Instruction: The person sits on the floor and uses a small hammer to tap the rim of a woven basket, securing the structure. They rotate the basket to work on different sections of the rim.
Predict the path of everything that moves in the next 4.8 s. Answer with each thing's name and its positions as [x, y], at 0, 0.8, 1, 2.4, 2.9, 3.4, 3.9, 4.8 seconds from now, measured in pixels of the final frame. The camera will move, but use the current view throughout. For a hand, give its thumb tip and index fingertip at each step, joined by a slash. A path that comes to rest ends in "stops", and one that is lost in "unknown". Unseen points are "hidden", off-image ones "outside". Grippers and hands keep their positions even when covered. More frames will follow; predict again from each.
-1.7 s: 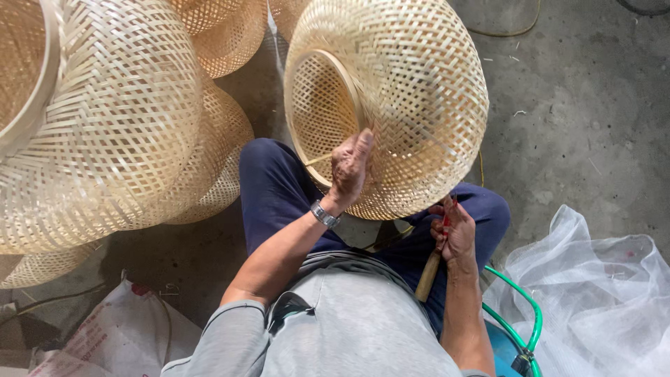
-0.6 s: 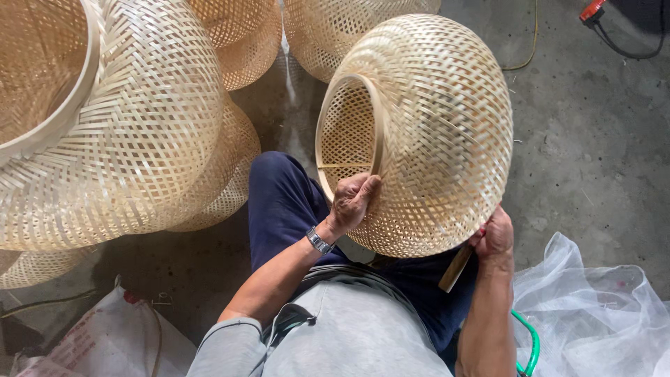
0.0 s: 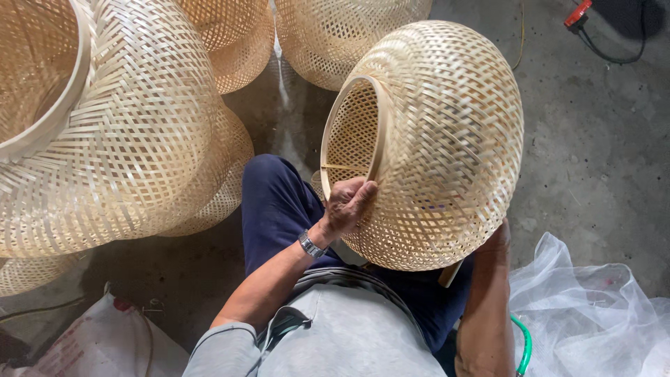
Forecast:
round woven bamboo basket: [422, 145] [401, 154] [422, 160] [406, 141] [411, 147] [407, 146] [404, 146] [400, 145]
wooden-handled tool: [450, 274] hidden hidden [476, 298] [436, 308] [459, 299] [480, 290] [530, 268]
small red snips: hidden [467, 109] [467, 114] [518, 240] [471, 258] [481, 247] [477, 200] [470, 174]
left hand: [372, 187]/[369, 204] [312, 192]/[325, 193] [288, 169]/[286, 151] [409, 149]/[412, 157] [406, 147]/[408, 156] [396, 140]/[405, 142] [411, 160]/[410, 160] [413, 167]/[415, 164]
right hand: [492, 195]/[475, 178] [447, 121]/[440, 124] [447, 129]/[448, 126] [549, 221]/[495, 210] [491, 249]/[465, 236] [497, 233]/[483, 220] [467, 203]/[498, 176] [446, 176]/[453, 149]

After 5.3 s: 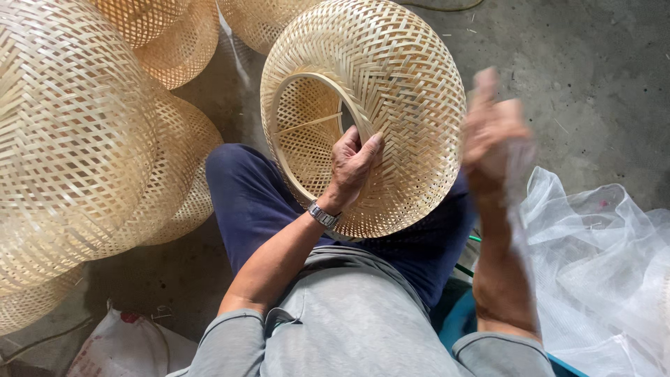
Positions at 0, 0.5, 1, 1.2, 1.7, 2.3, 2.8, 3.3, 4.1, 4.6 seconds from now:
wooden-handled tool: [519, 222] [530, 223] [529, 178] [535, 165] [553, 134] [545, 122] [587, 132] [563, 123] [553, 125] [608, 136]
small red snips: [435, 132] [432, 129] [397, 114] [395, 109] [399, 105] hidden hidden [408, 95] hidden hidden
left hand: [378, 137]/[379, 137] [368, 124]/[376, 122] [373, 124]/[380, 124] [373, 125]/[380, 122] [374, 126]/[382, 122] [376, 127]/[384, 124] stops
right hand: [477, 99]/[486, 73] [422, 136]/[437, 96] [394, 127]/[401, 83] [399, 120]/[399, 83] [401, 119]/[397, 84] [391, 114]/[397, 107] [438, 70]/[427, 36] [404, 106]/[400, 74] [401, 96]/[394, 84] [511, 5]/outside

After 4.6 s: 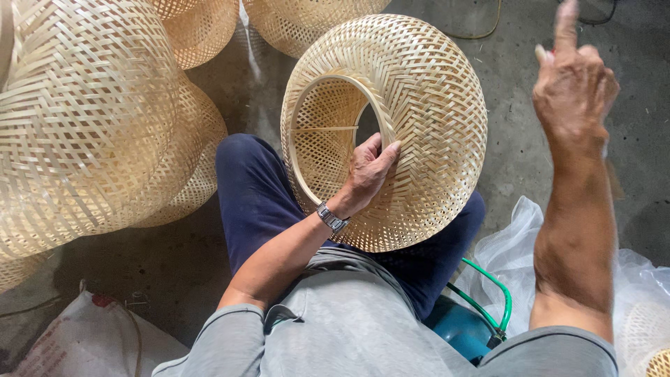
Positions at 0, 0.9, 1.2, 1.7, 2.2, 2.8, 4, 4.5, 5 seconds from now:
wooden-handled tool: [613, 182] [579, 172] [583, 168] [608, 187] [597, 149] [589, 136] [562, 100] [553, 92] [552, 91]
right hand: [541, 49]/outside [446, 121]/[432, 93] [450, 125]/[433, 97] [500, 80]/[507, 51] [435, 138]/[426, 96] [427, 137]/[417, 100] [409, 118]/[393, 98] [407, 119]/[385, 98] [406, 126]/[382, 97]

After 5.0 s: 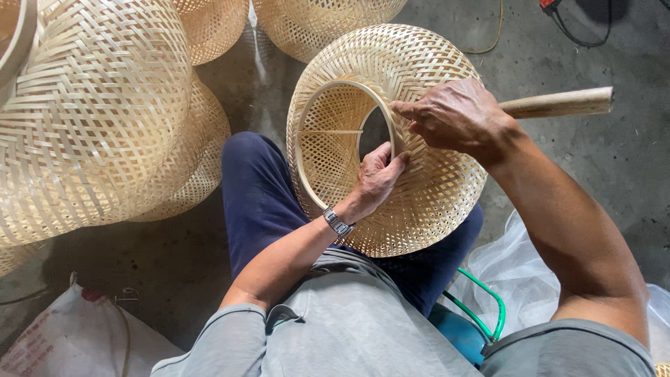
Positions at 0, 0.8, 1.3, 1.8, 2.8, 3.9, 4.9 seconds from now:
round woven bamboo basket: [387, 138] [389, 140] [389, 140] [387, 141] [401, 136] [394, 141] [398, 143]
wooden-handled tool: [555, 104] [557, 113] [526, 168] [506, 206] [447, 278] [498, 249] [437, 259]
small red snips: hidden hidden [529, 53] [487, 161] [457, 196] [412, 195] [454, 187]
left hand: [407, 154]/[414, 149] [407, 157]/[415, 153] [397, 149]/[404, 138] [378, 121]/[382, 137] [338, 139]/[355, 142] [348, 152]/[361, 161] [335, 127]/[352, 135]
right hand: [413, 131]/[391, 102] [420, 119]/[412, 117] [511, 54]/[530, 28] [491, 120]/[480, 151] [452, 201]/[447, 187] [395, 201]/[422, 163] [449, 182]/[434, 194]

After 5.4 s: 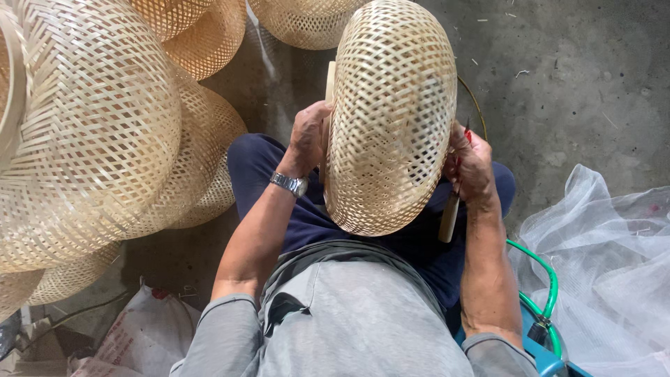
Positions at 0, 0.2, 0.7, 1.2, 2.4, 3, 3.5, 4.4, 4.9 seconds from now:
round woven bamboo basket: [392, 117] [394, 114] [390, 114] [383, 114] stops
wooden-handled tool: [449, 216] [452, 208] [489, 212] [545, 218] [488, 201] [465, 208] [554, 191] [551, 206] [548, 203]
small red snips: [468, 136] [473, 131] [454, 132] [431, 133] hidden hidden [434, 111] [449, 115] [473, 129]
left hand: [330, 105]/[343, 103] [333, 101]/[347, 89] [332, 100]/[350, 92] [337, 104]/[350, 91] [329, 101]/[342, 88] [313, 90]/[330, 87] [322, 92]/[339, 85] stops
right hand: [459, 128]/[445, 143] [469, 112]/[453, 129] [488, 120]/[491, 98] [424, 143]/[440, 94] [504, 94]/[489, 101] [464, 115]/[450, 133] [420, 123]/[437, 62] [438, 126]/[455, 73] [429, 125]/[427, 86]

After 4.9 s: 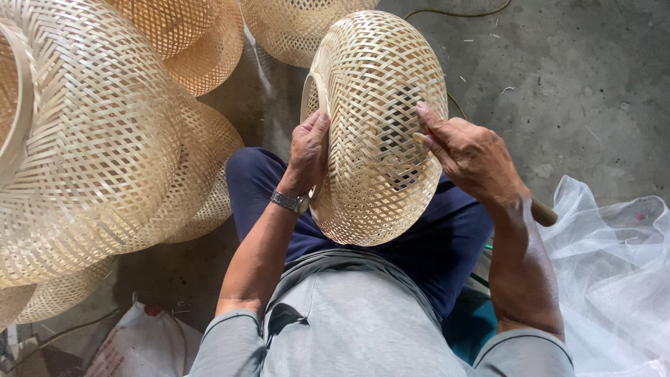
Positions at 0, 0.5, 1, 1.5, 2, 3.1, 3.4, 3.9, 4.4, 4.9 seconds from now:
round woven bamboo basket: [375, 128] [376, 129] [366, 130] [368, 134] [372, 135] [366, 135] stops
wooden-handled tool: [541, 212] [480, 215] [446, 223] [435, 220] [438, 226] [518, 220] [517, 222] [494, 235] [443, 232] [437, 229]
small red snips: [466, 142] [484, 152] [428, 168] [438, 154] [451, 158] [413, 157] [419, 165] [426, 175] [431, 182] [436, 160]
left hand: [323, 114]/[338, 104] [312, 116]/[330, 108] [303, 113]/[320, 107] [311, 121]/[326, 113] [313, 124]/[332, 119] [315, 124]/[330, 118] [316, 124]/[331, 120] [316, 122]/[331, 117] [307, 114]/[323, 110] [302, 115]/[323, 117]
right hand: [423, 139]/[420, 104] [489, 118]/[472, 120] [425, 147]/[422, 162] [432, 147]/[425, 152] [441, 152]/[437, 160] [406, 169]/[412, 125] [405, 169]/[398, 139] [421, 168]/[410, 157] [427, 151]/[423, 171] [432, 149]/[428, 160]

